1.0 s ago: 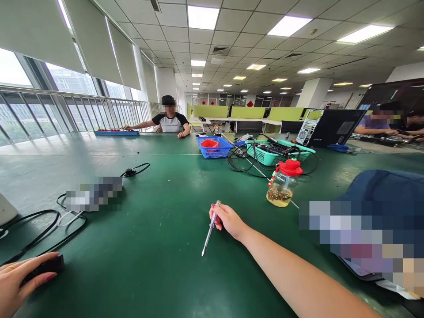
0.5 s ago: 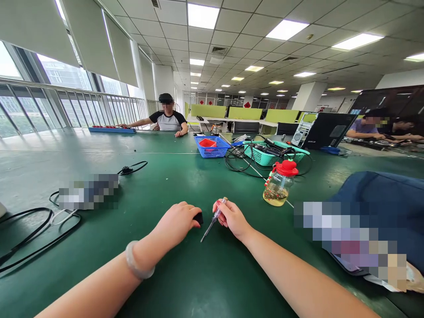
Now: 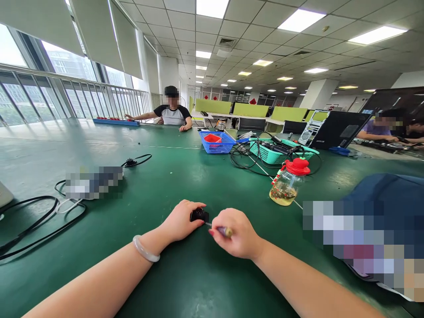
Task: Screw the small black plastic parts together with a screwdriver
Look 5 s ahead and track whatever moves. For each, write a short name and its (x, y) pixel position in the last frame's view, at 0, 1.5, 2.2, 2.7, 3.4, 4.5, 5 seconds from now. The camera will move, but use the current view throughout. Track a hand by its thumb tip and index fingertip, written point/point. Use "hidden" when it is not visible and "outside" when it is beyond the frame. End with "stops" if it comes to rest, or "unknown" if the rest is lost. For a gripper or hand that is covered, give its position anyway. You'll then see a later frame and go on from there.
clear-handled screwdriver: (222, 230) (220, 221) (215, 240) (218, 234) (228, 206) (236, 203) (234, 204)
right hand: (211, 228)/(215, 234) (213, 220)/(209, 222) (206, 237)/(211, 240) (209, 230)/(211, 235) (226, 203)/(221, 209) (238, 197)/(235, 203) (235, 198)/(231, 204)

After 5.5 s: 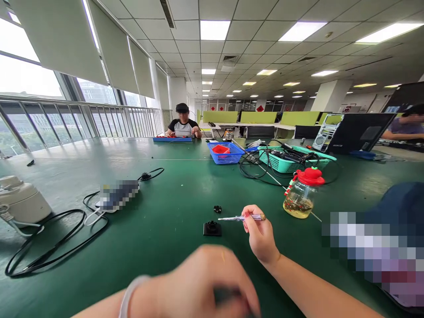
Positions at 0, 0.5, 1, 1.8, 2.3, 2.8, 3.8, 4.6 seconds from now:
clear-handled screwdriver: (244, 218) (239, 227) (235, 228) (231, 227) (231, 229) (233, 226) (242, 210) (236, 219)
black plastic base plate: (212, 231) (209, 231) (210, 231) (207, 228) (207, 228) (206, 227) (197, 220) (201, 225)
small round black part: (217, 208) (217, 208) (217, 208) (217, 208) (217, 208) (217, 208) (217, 208) (212, 224)
left hand: outside (210, 236)/(215, 226) (212, 237)/(214, 226) (208, 234)/(213, 220) (208, 234)/(212, 222) (208, 232)/(213, 219) (196, 221)/(201, 219) (208, 233)/(211, 217)
right hand: (246, 212)/(242, 218) (238, 222)/(236, 229) (232, 227)/(229, 231) (229, 227)/(226, 231) (229, 229)/(225, 231) (230, 225)/(229, 229) (239, 208)/(237, 210) (236, 216)/(234, 221)

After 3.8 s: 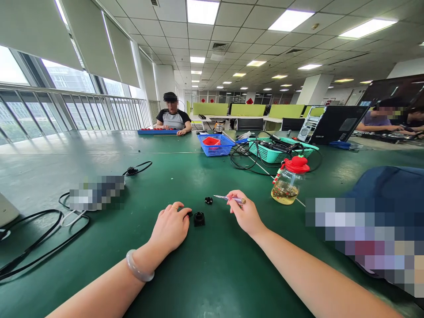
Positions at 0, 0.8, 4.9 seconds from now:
clear-handled screwdriver: (232, 200) (226, 209) (233, 200)
small round black part: (209, 201) (203, 216) hidden
left hand: (186, 214)/(191, 212) (198, 225)/(201, 209) unknown
right hand: (229, 198)/(227, 200) (226, 206)/(224, 211) (233, 199)/(231, 202)

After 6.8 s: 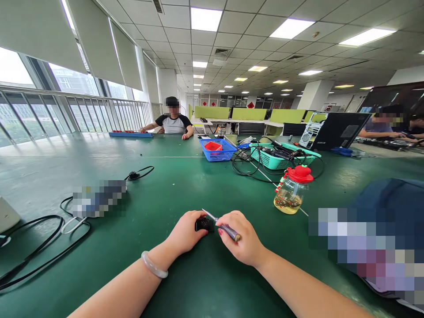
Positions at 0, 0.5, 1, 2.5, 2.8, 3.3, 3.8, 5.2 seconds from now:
clear-handled screwdriver: (224, 227) (221, 253) (220, 257) (222, 248) (224, 233) (230, 221) (224, 235) (233, 224)
right hand: (223, 229)/(218, 228) (216, 251)/(216, 256) (213, 254)/(216, 258) (215, 242)/(217, 247) (217, 231)/(217, 234) (227, 220)/(223, 223) (222, 232)/(218, 237) (230, 218)/(228, 227)

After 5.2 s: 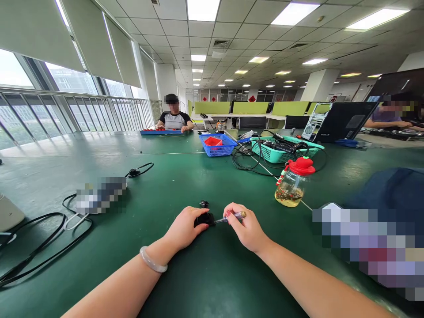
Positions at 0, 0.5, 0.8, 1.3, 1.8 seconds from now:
clear-handled screwdriver: (231, 217) (236, 204) (234, 206) (222, 211) (226, 210)
black plastic base plate: (203, 220) (198, 205) (197, 216) hidden hidden
small round black part: (203, 204) (203, 204) (203, 204) (203, 204) (199, 214)
left hand: (207, 225)/(209, 210) (197, 207)/(202, 197) (198, 216)/(199, 212) (212, 230)/(214, 220) (205, 221)/(202, 207)
right hand: (228, 212)/(226, 221) (235, 201)/(232, 203) (230, 204)/(228, 208) (221, 214)/(214, 209) (226, 209)/(220, 211)

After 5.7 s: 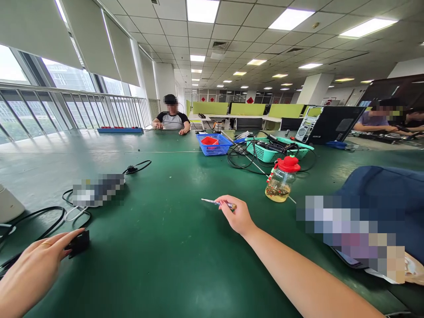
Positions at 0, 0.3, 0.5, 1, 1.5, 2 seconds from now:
clear-handled screwdriver: (221, 203) (220, 203) (220, 204) (219, 204) (222, 211) (213, 241)
right hand: (221, 202)/(215, 204) (220, 202)/(214, 205) (220, 202)/(214, 205) (219, 203)/(213, 205) (215, 212)/(216, 217) (200, 248)/(206, 245)

